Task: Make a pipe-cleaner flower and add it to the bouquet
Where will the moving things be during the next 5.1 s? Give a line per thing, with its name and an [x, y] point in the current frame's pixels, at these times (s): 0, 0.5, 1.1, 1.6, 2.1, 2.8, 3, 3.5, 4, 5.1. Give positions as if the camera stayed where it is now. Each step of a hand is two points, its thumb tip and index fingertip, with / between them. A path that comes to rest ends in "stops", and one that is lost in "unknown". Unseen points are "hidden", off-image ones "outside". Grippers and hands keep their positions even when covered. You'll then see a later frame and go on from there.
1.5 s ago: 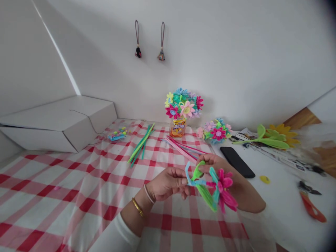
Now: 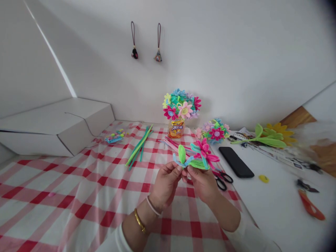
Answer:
magenta pipe-cleaner flower with green leaves: [198, 155] [198, 156] [197, 156] [198, 158] [183, 148] [178, 147] [192, 154] [199, 189] [186, 148] [201, 161]
left hand: [182, 166]/[184, 171] [185, 170]/[187, 171] [184, 170]/[187, 167] [185, 172]/[189, 170] [185, 169]/[185, 170] [180, 165]/[180, 166] [179, 167]/[181, 167] [186, 183]/[185, 188] [180, 165]/[181, 169] [183, 170]/[183, 169]
right hand: [188, 167]/[188, 171] [187, 168]/[187, 165] [188, 167]/[186, 167] [187, 169]/[188, 167] [191, 162]/[186, 164] [185, 173]/[183, 173] [185, 177]/[180, 177] [190, 176]/[191, 181] [186, 170]/[185, 176] [184, 174]/[183, 177]

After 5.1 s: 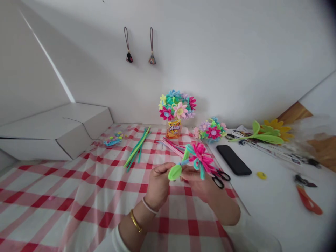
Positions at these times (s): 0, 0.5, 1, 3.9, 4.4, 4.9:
magenta pipe-cleaner flower with green leaves: [195, 160] [180, 146] [190, 153] [170, 159] [171, 160] [166, 157]
left hand: [178, 169]/[178, 168] [173, 163]/[172, 167] [182, 169]/[183, 169] unknown
right hand: [179, 173]/[178, 176] [187, 163]/[182, 167] [182, 167]/[181, 169] [182, 171]/[180, 170] [185, 181]/[187, 182] [182, 172]/[179, 172]

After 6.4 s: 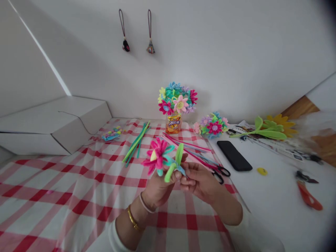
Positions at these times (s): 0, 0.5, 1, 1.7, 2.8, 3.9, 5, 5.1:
magenta pipe-cleaner flower with green leaves: [163, 158] [161, 153] [164, 149] [167, 158] [164, 152] [161, 156] [168, 154] [166, 148]
left hand: [184, 173]/[185, 162] [179, 165]/[176, 163] [179, 165]/[176, 164] [181, 180]/[179, 174] [180, 170]/[181, 167] [177, 165]/[174, 163] [179, 165]/[176, 167] [178, 164]/[177, 165]
right hand: [185, 171]/[183, 171] [183, 169]/[177, 165] [181, 168]/[179, 168] [185, 178]/[185, 178] [185, 176]/[184, 172] [181, 169]/[176, 169] [179, 168]/[177, 175] [177, 168]/[175, 176]

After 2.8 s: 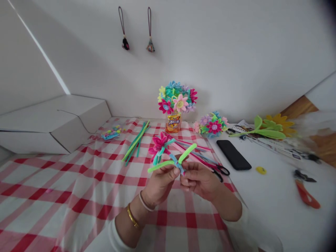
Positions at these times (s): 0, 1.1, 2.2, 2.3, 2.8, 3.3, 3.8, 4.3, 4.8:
magenta pipe-cleaner flower with green leaves: [164, 150] [161, 155] [168, 153] [165, 147] [172, 145] [186, 153] [185, 150] [184, 151] [172, 151]
left hand: [180, 169]/[181, 166] [176, 164]/[174, 162] [178, 164]/[176, 166] [178, 163]/[177, 164] [178, 163]/[175, 163] [188, 172]/[188, 168] [187, 170]/[185, 167] [185, 169]/[185, 164] [180, 164]/[178, 163]
right hand: [184, 174]/[184, 171] [181, 168]/[176, 168] [179, 167]/[177, 174] [177, 167]/[175, 175] [188, 157]/[187, 163] [187, 159]/[187, 162] [185, 160]/[185, 164] [187, 161]/[185, 164] [180, 165]/[178, 165]

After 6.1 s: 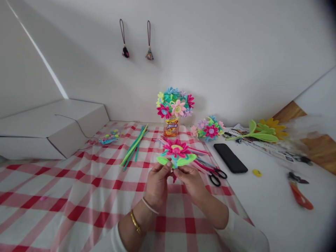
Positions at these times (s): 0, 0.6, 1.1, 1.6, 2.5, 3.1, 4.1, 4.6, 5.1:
magenta pipe-cleaner flower with green leaves: [176, 153] [180, 152] [180, 156] [173, 151] [185, 166] [176, 159] [167, 155] [165, 150] [176, 159]
left hand: [171, 163]/[170, 163] [169, 160]/[169, 157] [180, 172]/[180, 164] [174, 165]/[175, 167] [184, 175]/[185, 173] [179, 169]/[178, 169] [177, 167]/[177, 170] [173, 163]/[173, 167] [179, 171]/[178, 173]
right hand: [175, 170]/[171, 169] [179, 165]/[176, 166] [177, 171]/[174, 168] [189, 158]/[187, 156] [188, 168]/[186, 170] [189, 159]/[187, 153] [174, 171]/[174, 173] [176, 165]/[178, 176] [177, 170]/[179, 170]

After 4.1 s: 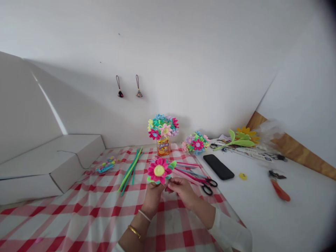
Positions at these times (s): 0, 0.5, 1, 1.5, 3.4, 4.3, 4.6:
magenta pipe-cleaner flower with green leaves: [160, 172] [158, 168] [168, 174] [174, 173] hidden [146, 165] [137, 173]
small multicolored pipe-cleaner bouquet: [196, 143] [196, 143] [196, 143] [196, 143] [185, 144] [170, 166] [157, 161]
left hand: [170, 181]/[170, 184] [166, 178]/[166, 182] [171, 184]/[171, 187] [174, 183]/[175, 190] unknown
right hand: [167, 184]/[168, 187] [169, 180]/[172, 190] [170, 183]/[172, 184] [171, 183]/[175, 185] [195, 131]/[197, 132] [179, 150]/[179, 146] [171, 175]/[170, 173]

